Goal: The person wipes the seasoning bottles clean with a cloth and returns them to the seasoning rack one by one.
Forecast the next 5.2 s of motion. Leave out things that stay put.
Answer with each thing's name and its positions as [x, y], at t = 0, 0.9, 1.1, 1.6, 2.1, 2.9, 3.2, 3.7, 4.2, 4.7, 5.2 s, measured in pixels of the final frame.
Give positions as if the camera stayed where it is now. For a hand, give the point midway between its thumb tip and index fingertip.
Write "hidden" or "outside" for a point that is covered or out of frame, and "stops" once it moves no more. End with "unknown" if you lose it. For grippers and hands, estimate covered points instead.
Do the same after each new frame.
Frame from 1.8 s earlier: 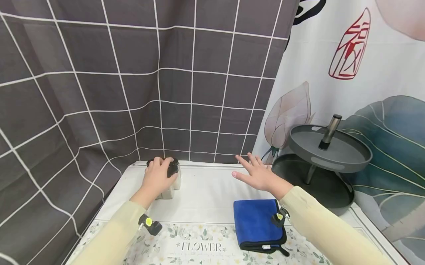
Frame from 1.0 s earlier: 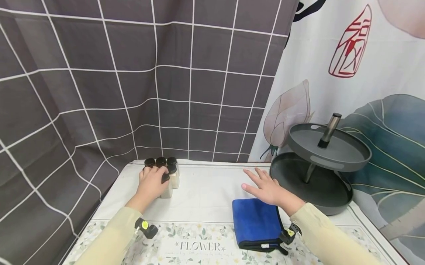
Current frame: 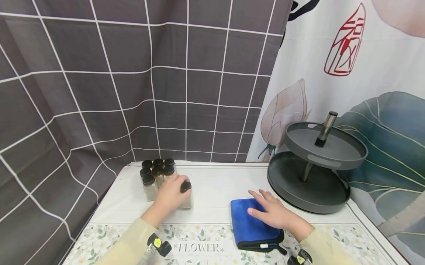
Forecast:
black-capped glass bottle of tan seasoning: [186, 195] [219, 209] [218, 209] [218, 209] stops
blue cloth with black trim: [256, 224] [256, 224] [256, 224] [252, 213] [239, 192] [230, 198] [231, 198] [233, 197] [234, 196] [230, 196] [229, 194]
left hand: [191, 186] [227, 203] [227, 204] [223, 206] [224, 204] [223, 210] [223, 211] [221, 204] stops
right hand: [252, 202] [250, 240] [252, 236] [259, 219] [245, 196] [234, 209] [234, 209] [236, 207] [236, 205] [234, 208] [231, 208]

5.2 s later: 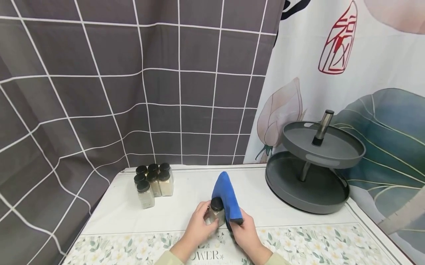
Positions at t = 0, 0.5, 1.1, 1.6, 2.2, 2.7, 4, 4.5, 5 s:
blue cloth with black trim: [227, 198] [227, 198] [229, 199] [228, 200] [228, 198] [225, 200] [230, 198] [231, 200] [227, 211]
right hand: [230, 212] [230, 213] [232, 212] [231, 213] [232, 209] [230, 211] [234, 208] [239, 205] [232, 214]

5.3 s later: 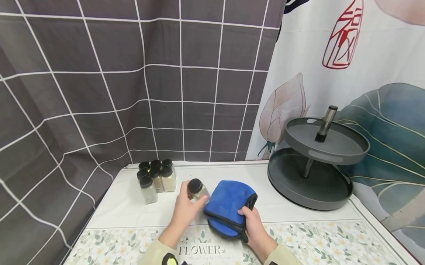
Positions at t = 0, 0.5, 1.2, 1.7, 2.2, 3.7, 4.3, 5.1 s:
black-capped glass bottle of tan seasoning: [198, 191] [209, 221] [211, 201] [202, 193] [206, 193] [313, 182] [317, 187] [317, 190]
blue cloth with black trim: [230, 208] [223, 197] [243, 184] [231, 215] stops
left hand: [205, 191] [225, 211] [218, 203] [209, 188] [214, 191] [205, 199] stops
right hand: [242, 207] [229, 207] [245, 191] [218, 229] [218, 188] [320, 176] [322, 180] [320, 184]

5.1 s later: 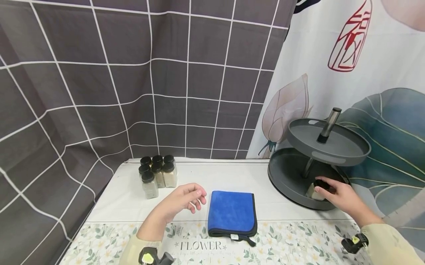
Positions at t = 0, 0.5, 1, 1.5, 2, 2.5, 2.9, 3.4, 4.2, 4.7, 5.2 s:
black-capped glass bottle of tan seasoning: [318, 190] [334, 191] [338, 192] stops
black-capped glass bottle of whitish seasoning: [149, 185] [149, 185] [149, 185] [149, 181] [149, 182] [154, 186] [176, 199] [194, 204] [223, 208] stops
blue cloth with black trim: [232, 213] [232, 213] [232, 213] [232, 213] [232, 213] [232, 213] [232, 213] [228, 203] [235, 200] [236, 197] [232, 199]
left hand: [206, 196] [205, 196] [203, 194] [154, 173] [150, 183] [156, 188] [178, 199] [197, 203] [228, 208] [228, 207] [224, 206]
right hand: [320, 184] [338, 183] [327, 177] [233, 223] [229, 229] [229, 228] [229, 225] [237, 206] [239, 202] stops

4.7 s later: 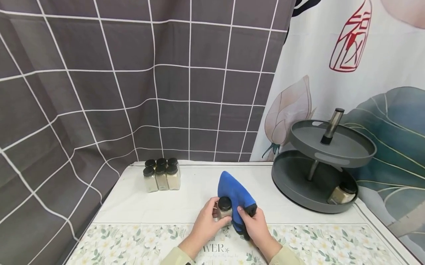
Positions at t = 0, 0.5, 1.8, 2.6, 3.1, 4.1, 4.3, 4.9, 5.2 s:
black-capped glass bottle of whitish seasoning: [224, 209] [223, 209] [223, 211] [225, 211] [225, 209] [226, 210] [226, 210] [220, 208] [206, 198]
left hand: [230, 208] [226, 208] [228, 215] [227, 211] [228, 212] [226, 212] [230, 212] [226, 212] [210, 196]
right hand: [242, 204] [241, 205] [236, 211] [244, 206] [238, 207] [241, 206] [240, 207] [236, 214] [246, 205]

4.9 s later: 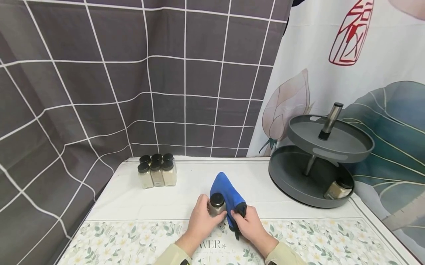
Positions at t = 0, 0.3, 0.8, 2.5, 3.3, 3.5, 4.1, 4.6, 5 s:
black-capped glass bottle of whitish seasoning: [216, 205] [203, 195] [212, 194] [214, 203] [207, 196] [224, 204] [289, 172] [307, 182] [306, 182]
blue cloth with black trim: [228, 198] [236, 199] [230, 209] [251, 182] [237, 213] stops
left hand: [222, 209] [207, 193] [217, 195] [219, 196] [213, 193] [227, 210] [222, 200] [220, 201] [218, 198]
right hand: [233, 211] [243, 201] [238, 206] [254, 184] [222, 210] [228, 201] [292, 171] [309, 178] [308, 177]

